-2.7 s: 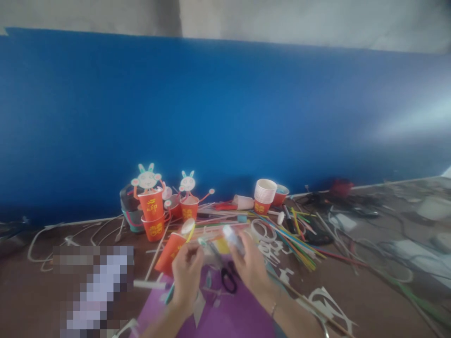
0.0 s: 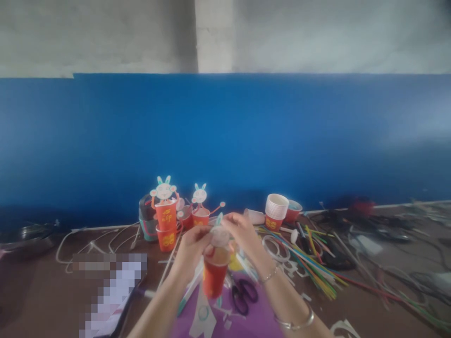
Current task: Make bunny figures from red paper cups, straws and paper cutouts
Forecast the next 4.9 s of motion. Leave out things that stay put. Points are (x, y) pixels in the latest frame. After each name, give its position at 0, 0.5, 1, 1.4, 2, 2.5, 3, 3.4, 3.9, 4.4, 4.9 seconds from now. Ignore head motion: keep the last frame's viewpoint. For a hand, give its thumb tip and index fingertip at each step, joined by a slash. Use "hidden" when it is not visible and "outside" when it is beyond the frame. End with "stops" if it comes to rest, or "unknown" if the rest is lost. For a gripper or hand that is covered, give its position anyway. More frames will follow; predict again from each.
teal and white paper bunny ear: (219, 221) (218, 225) (217, 226) (218, 226) (209, 225) (207, 225) (206, 225) (209, 223) (208, 224) (206, 226) (210, 220)
right hand: (223, 220)/(222, 223) (223, 227)/(222, 229) (222, 228)/(221, 230) (223, 228)/(220, 231) (222, 231)/(224, 236) (219, 232)/(221, 237) (218, 233)/(220, 239) (220, 232)/(222, 234) (220, 232)/(222, 236) (219, 234)/(221, 239) (221, 225)/(221, 229)

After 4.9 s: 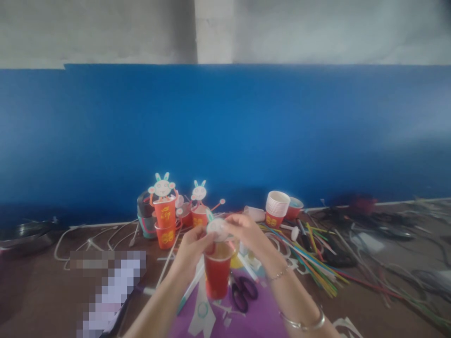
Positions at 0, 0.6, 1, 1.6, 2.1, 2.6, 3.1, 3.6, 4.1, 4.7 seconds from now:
red paper cup with bunny head: (218, 272) (201, 244) (194, 242) (198, 237) (197, 237) (197, 234) (194, 230) stops
white glue stick: hidden (244, 241) (244, 241) (244, 241) (244, 241) hidden hidden hidden (241, 234) (220, 232)
teal and white paper bunny ear: (210, 217) (184, 210) (184, 210) (185, 204) stops
teal and white paper bunny ear: (218, 297) (218, 297) (218, 297) (218, 297) (213, 267) (219, 242) (216, 234) (223, 237) (213, 232) (205, 227)
left hand: (218, 231)/(218, 234) (195, 221)/(194, 226) (191, 221)/(189, 226) (197, 220)/(189, 210) (198, 220)/(194, 217) (193, 230)/(181, 221) (212, 236)/(213, 232) (223, 243)/(222, 244) (213, 231)/(210, 238) (205, 227)/(205, 228)

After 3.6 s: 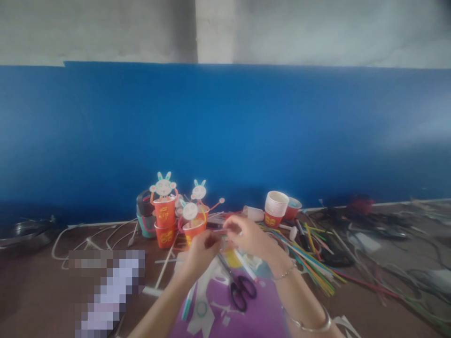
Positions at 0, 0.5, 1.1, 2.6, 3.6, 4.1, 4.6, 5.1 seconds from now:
white glue stick: hidden (240, 234) (219, 231) (216, 230) (217, 231) (222, 225) (243, 238) (244, 240)
teal and white paper bunny ear: (223, 237) (213, 231) (205, 227) (201, 226) (203, 226) (204, 226) (205, 227) (210, 230)
left hand: (222, 243)/(221, 244) (213, 231)/(209, 238) (205, 227)/(205, 228) (201, 226)/(201, 229) (203, 228)/(203, 231) (203, 227)/(203, 230) (204, 226)/(203, 228) (209, 230)/(208, 233)
right hand: (237, 234)/(228, 230) (236, 243)/(239, 239) (217, 238)/(219, 235) (214, 235)/(216, 231) (216, 237)/(218, 233) (221, 229)/(222, 223) (247, 240)/(247, 237) (251, 245)/(244, 238)

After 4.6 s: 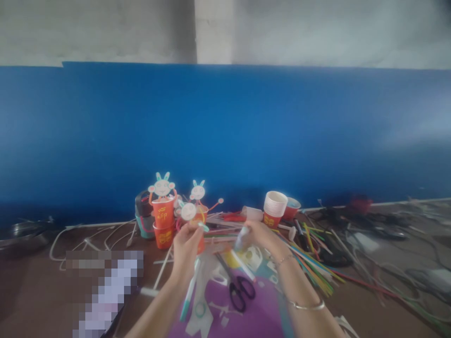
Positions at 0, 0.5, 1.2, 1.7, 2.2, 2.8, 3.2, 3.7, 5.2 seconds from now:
red paper cup with bunny head: (197, 238) (197, 238) (196, 236) (196, 236) (197, 240) (220, 274) (222, 278) (225, 281) (227, 283)
teal and white paper bunny ear: (180, 203) (180, 203) (180, 203) (178, 205) (185, 210) (206, 218) (208, 219) stops
teal and white paper bunny ear: (204, 227) (208, 230) (222, 227) (222, 226) (221, 224) (225, 213) (224, 215) stops
left hand: (203, 227)/(202, 229) (207, 230)/(207, 233) (197, 226)/(194, 218) (191, 225)/(192, 217) (191, 223)/(187, 223) (215, 230)/(214, 229) (217, 231)/(216, 232) (218, 232)/(215, 235) (218, 233)/(215, 236)
right hand: (246, 240)/(245, 237) (249, 245)/(243, 238) (226, 229)/(222, 233) (226, 226)/(224, 230) (224, 224)/(223, 227) (228, 213)/(226, 217) (225, 217)/(225, 221) (225, 219)/(226, 223) (224, 224)/(231, 209)

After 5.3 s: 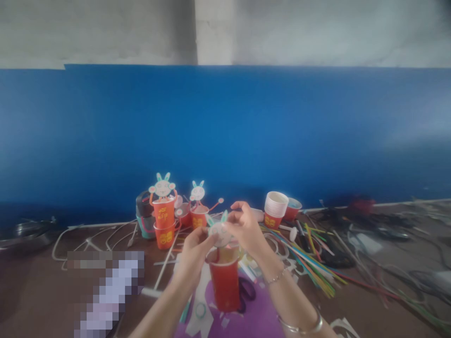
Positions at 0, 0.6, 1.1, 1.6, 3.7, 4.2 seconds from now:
red paper cup with bunny head: (225, 283) (225, 282) (224, 278) (223, 279) (198, 233) (196, 234)
teal and white paper bunny ear: (211, 222) (210, 220) (206, 219) (212, 218) (187, 200) (187, 199)
teal and white paper bunny ear: (224, 218) (224, 217) (220, 215) (227, 216) (199, 195) (199, 194)
left hand: (218, 233)/(215, 236) (219, 233)/(215, 235) (216, 231)/(214, 233) (216, 231)/(215, 227) (204, 226)/(197, 209) (204, 225)/(196, 209)

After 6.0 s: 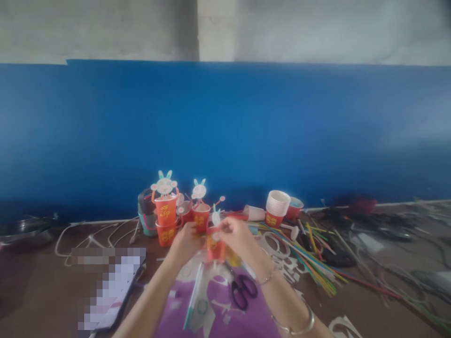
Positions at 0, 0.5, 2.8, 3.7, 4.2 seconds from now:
small yellow paper piece: (214, 230) (211, 241) (225, 262) (236, 260) hidden
right hand: (219, 235)/(217, 231) (223, 233)/(217, 228) (267, 252)/(268, 264) (246, 248)/(241, 252) (239, 256)/(236, 262)

